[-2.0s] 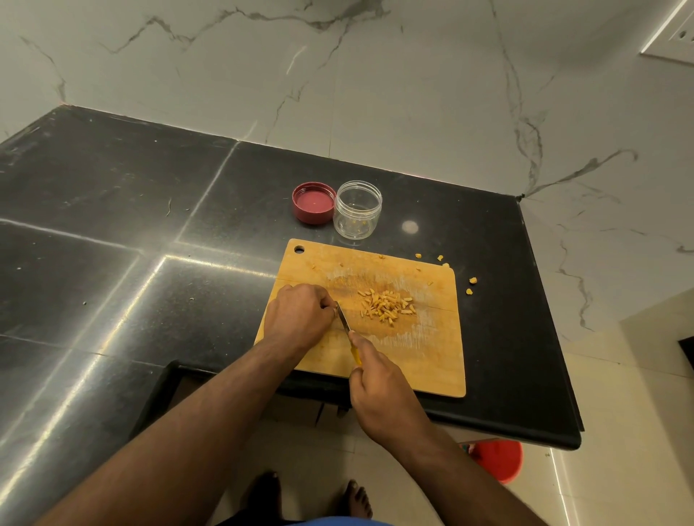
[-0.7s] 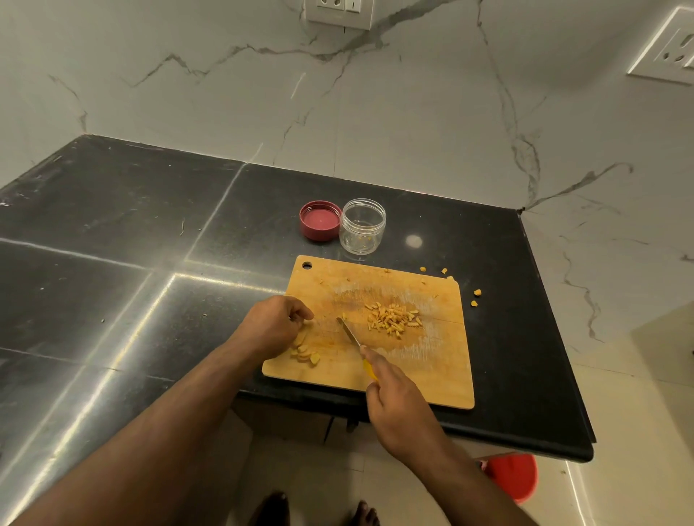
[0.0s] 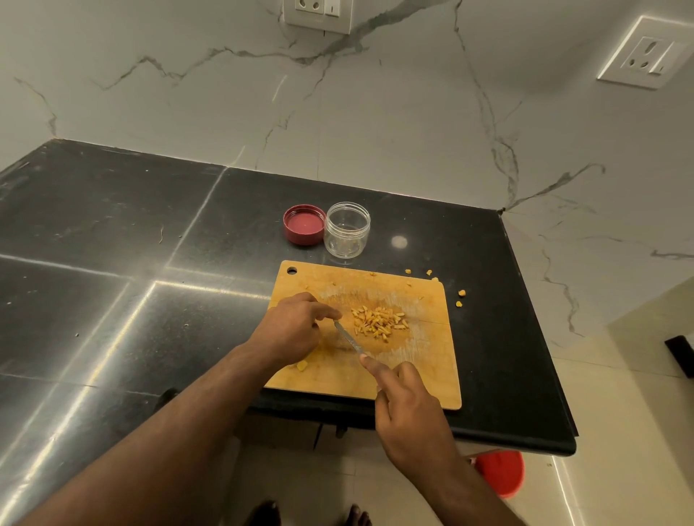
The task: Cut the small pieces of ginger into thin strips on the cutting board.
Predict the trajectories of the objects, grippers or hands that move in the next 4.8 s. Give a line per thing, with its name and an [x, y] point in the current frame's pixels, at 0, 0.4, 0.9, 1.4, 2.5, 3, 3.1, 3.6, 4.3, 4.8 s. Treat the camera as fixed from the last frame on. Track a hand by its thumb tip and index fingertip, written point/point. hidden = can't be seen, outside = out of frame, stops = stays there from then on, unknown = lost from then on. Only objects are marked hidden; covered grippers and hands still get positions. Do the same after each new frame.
yellow-handled knife: [363, 354] [371, 354] [370, 353] [365, 350] [379, 356] [378, 357] [378, 355] [360, 353] [364, 357] [347, 349]
small ginger slice: hidden hidden hidden [288, 331] [330, 334] stops
left hand: [317, 319]/[341, 306] [324, 318]/[348, 310] [296, 307]/[322, 307] [285, 332]/[290, 324] [332, 325]/[331, 316] [324, 330]/[326, 318] [326, 328]/[327, 318] stops
right hand: [376, 384]/[365, 345] [382, 380]/[371, 344] [380, 376]/[367, 342] [371, 373]/[363, 339] [385, 380]/[379, 346] [386, 379]/[379, 347] [386, 379]/[378, 347] [365, 374]/[359, 338] [367, 385]/[363, 345] [349, 374]/[344, 337]

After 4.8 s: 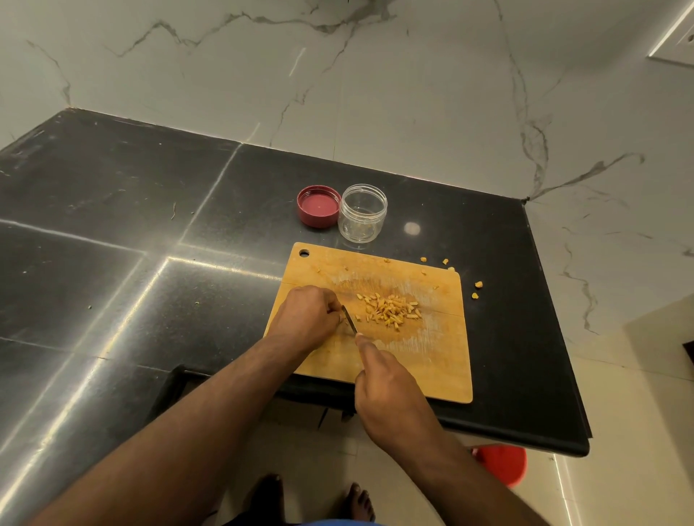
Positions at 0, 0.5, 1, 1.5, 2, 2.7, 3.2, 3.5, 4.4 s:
yellow-handled knife: [358, 336] [367, 347] [354, 336] [368, 345] [353, 335] [354, 338] [366, 356] [355, 339] [356, 341]
right hand: [360, 362]/[355, 324] [370, 377]/[367, 334] [357, 363]/[353, 324] [371, 376]/[367, 334] [357, 363]/[352, 324] [357, 368]/[352, 328] [371, 389]/[363, 348] [358, 371]/[354, 330] [359, 368]/[354, 329]

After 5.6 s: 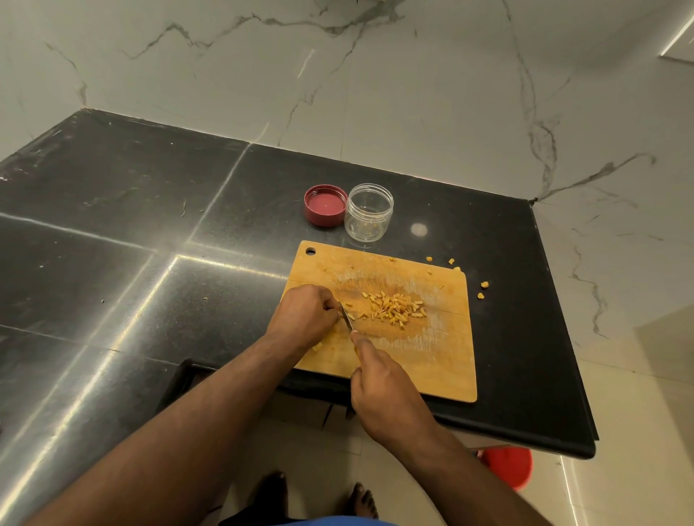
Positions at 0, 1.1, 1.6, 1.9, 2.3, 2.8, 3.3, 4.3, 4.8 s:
yellow-handled knife: [354, 333] [363, 353] [356, 348] [380, 344] [393, 334] [386, 339] [384, 339] [376, 348] [362, 331]
small ginger slice: hidden hidden hidden hidden [308, 318] [329, 314] [343, 311] [348, 312] [347, 314]
left hand: [335, 306]/[338, 309] [335, 307]/[338, 309] [305, 299]/[318, 297] [302, 302]/[313, 298] [305, 310]/[309, 303] [324, 311]/[329, 297] [338, 300]/[343, 294] [346, 303]/[345, 302] [342, 305]/[345, 306]
right hand: [357, 361]/[352, 323] [368, 381]/[363, 342] [366, 376]/[360, 337] [384, 373]/[381, 333] [394, 362]/[394, 326] [392, 369]/[388, 330] [391, 366]/[386, 328] [378, 374]/[375, 334] [365, 357]/[360, 319]

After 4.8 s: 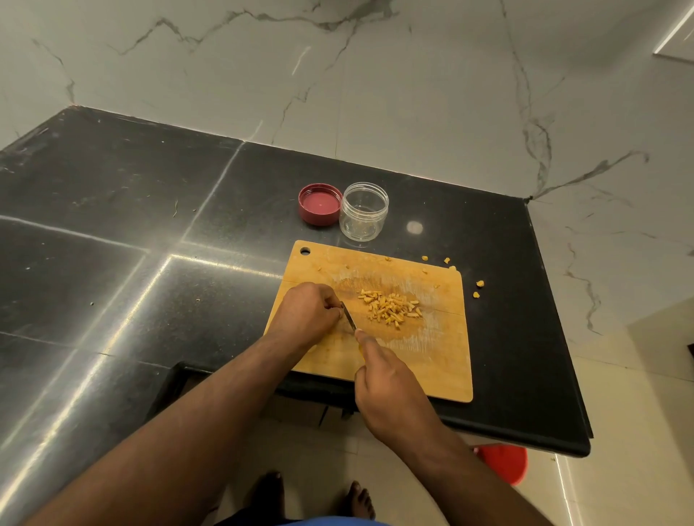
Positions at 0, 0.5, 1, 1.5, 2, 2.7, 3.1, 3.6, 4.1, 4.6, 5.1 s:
yellow-handled knife: [357, 332] [366, 342] [355, 336] [356, 336] [357, 353] [352, 345] [354, 339] [352, 347] [348, 335] [357, 352] [345, 334]
right hand: [360, 358]/[356, 320] [370, 369]/[367, 329] [358, 368]/[354, 327] [359, 363]/[355, 323] [360, 383]/[357, 340] [355, 374]/[352, 333] [357, 367]/[354, 326] [354, 379]/[350, 337] [352, 362]/[347, 323] [362, 380]/[355, 338] [351, 360]/[345, 323]

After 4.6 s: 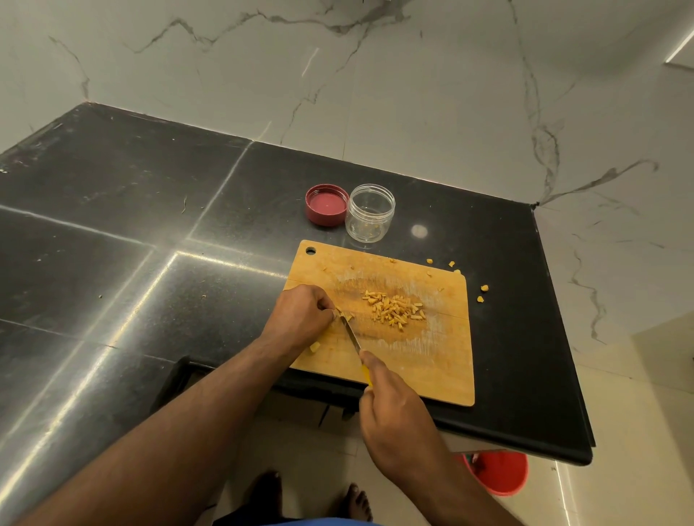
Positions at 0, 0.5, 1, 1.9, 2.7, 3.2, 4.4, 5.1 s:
yellow-handled knife: [360, 351] [349, 334] [376, 349] [376, 349] [391, 349] [410, 354] [381, 351] [392, 339]
small ginger slice: hidden hidden hidden hidden hidden [320, 306] [333, 320] [341, 316]
left hand: [332, 307]/[333, 308] [331, 308]/[333, 311] [326, 307]/[332, 304] [324, 310]/[346, 304] [341, 314]/[369, 296] [315, 301]/[326, 296] [335, 315]/[343, 312] [341, 311]/[342, 301]
right hand: [364, 380]/[358, 338] [354, 359]/[349, 322] [382, 377]/[377, 336] [385, 382]/[378, 341] [402, 382]/[394, 342] [412, 389]/[399, 358] [393, 375]/[387, 338] [395, 360]/[396, 324]

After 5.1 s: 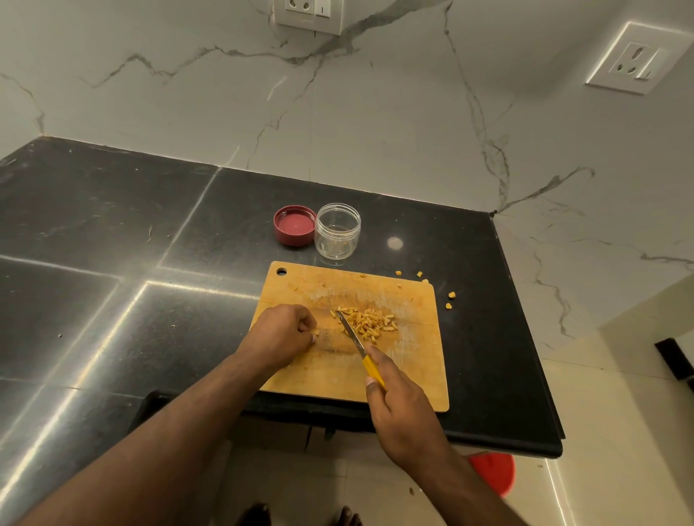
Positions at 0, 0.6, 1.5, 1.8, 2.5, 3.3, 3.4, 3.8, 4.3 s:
yellow-handled knife: [363, 352] [347, 355] [334, 367] [335, 355] [339, 366] [332, 368] [339, 363] [324, 350] [338, 359]
right hand: [367, 373]/[366, 337] [354, 380]/[348, 343] [338, 397]/[335, 354] [336, 386]/[333, 346] [340, 394]/[337, 352] [335, 399]/[332, 355] [340, 396]/[336, 353] [327, 377]/[323, 338] [338, 391]/[335, 348]

